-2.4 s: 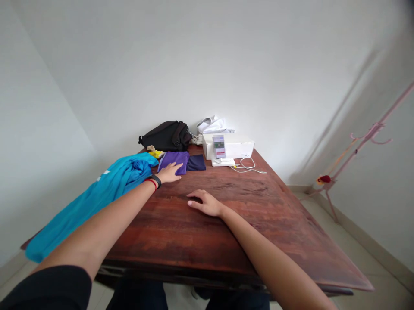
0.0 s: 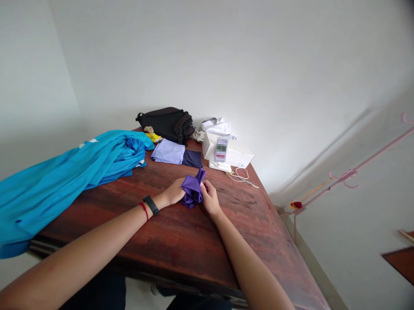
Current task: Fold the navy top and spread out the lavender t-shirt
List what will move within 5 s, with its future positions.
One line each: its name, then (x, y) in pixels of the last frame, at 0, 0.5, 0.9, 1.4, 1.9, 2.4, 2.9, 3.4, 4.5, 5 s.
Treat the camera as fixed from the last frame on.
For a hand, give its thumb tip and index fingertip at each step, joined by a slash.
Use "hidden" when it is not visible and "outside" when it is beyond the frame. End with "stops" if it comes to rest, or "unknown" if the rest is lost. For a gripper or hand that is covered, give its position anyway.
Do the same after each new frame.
purple shirt with pink stripes: (193, 189) (194, 192) (195, 191) (194, 191) (197, 196) (188, 203) (193, 174) (201, 178) (191, 198) (190, 198)
left hand: (194, 184)/(196, 191) (195, 189)/(199, 193) (195, 190)/(200, 193) (195, 184)/(198, 185) (190, 169)/(192, 186) (196, 181)/(198, 184) unknown
right hand: (200, 184)/(196, 187) (200, 183)/(196, 187) (200, 183)/(195, 187) (204, 182)/(197, 189) (214, 177)/(202, 180) (198, 184)/(191, 192) (233, 176)/(227, 177) (238, 175)/(233, 171) (215, 175)/(211, 181) (212, 181)/(217, 178)

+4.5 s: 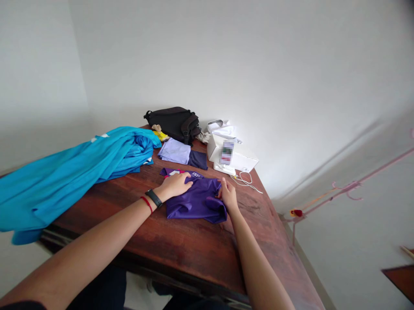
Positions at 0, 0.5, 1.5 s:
left hand: (192, 182)/(191, 177) (191, 175)/(189, 169) (195, 168)/(193, 171)

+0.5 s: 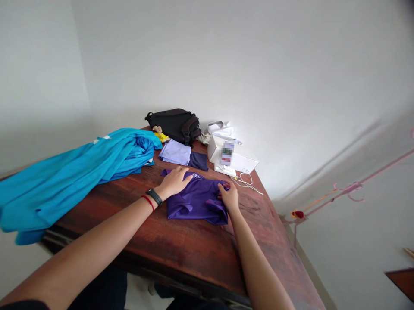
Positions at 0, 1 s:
left hand: (192, 176)/(189, 169) (196, 168)/(193, 171)

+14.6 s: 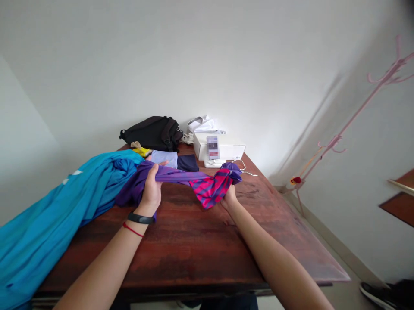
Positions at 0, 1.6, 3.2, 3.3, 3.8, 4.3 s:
purple shirt with pink stripes: (183, 179) (163, 209) hidden (47, 190) (104, 187) (98, 185)
left hand: (157, 163)/(151, 155) (142, 234)/(146, 210) unknown
right hand: (224, 174)/(222, 177) (206, 184)/(206, 181) (204, 192)/(196, 187) stops

